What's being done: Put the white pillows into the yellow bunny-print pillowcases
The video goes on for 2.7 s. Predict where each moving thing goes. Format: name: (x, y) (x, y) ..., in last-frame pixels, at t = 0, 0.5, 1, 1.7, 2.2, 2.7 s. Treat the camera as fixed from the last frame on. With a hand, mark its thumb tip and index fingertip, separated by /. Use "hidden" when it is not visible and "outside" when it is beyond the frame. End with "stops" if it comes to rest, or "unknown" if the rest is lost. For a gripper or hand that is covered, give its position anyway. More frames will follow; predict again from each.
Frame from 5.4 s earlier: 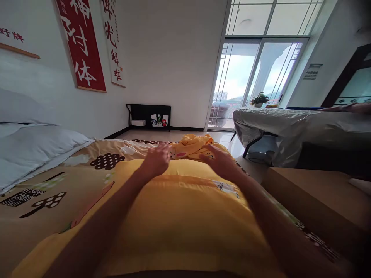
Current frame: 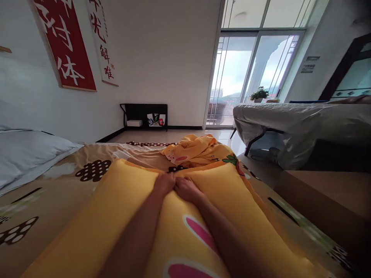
pillow in yellow bunny-print pillowcase: (177, 220) (175, 230) (174, 226) (177, 241) stops
left hand: (175, 168)/(174, 169) (132, 175)/(132, 178) (111, 175)/(109, 171) (156, 204)/(159, 187) (102, 222)/(109, 203) unknown
right hand: (175, 177)/(174, 178) (212, 176)/(210, 176) (234, 176)/(231, 169) (205, 204)/(202, 188) (244, 219)/(236, 202) (254, 230)/(243, 204)

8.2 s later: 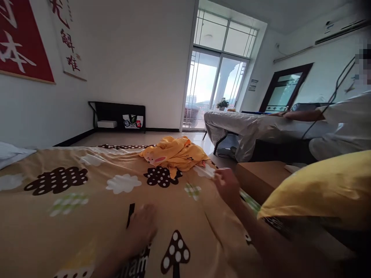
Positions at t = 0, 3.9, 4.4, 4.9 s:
yellow pillowcase with carrot print: (174, 154) (174, 144) (177, 156) (177, 156)
yellow pillowcase with white tag: hidden hidden (97, 210) (115, 235)
right hand: (216, 177)/(215, 175) (177, 137)/(179, 135) unknown

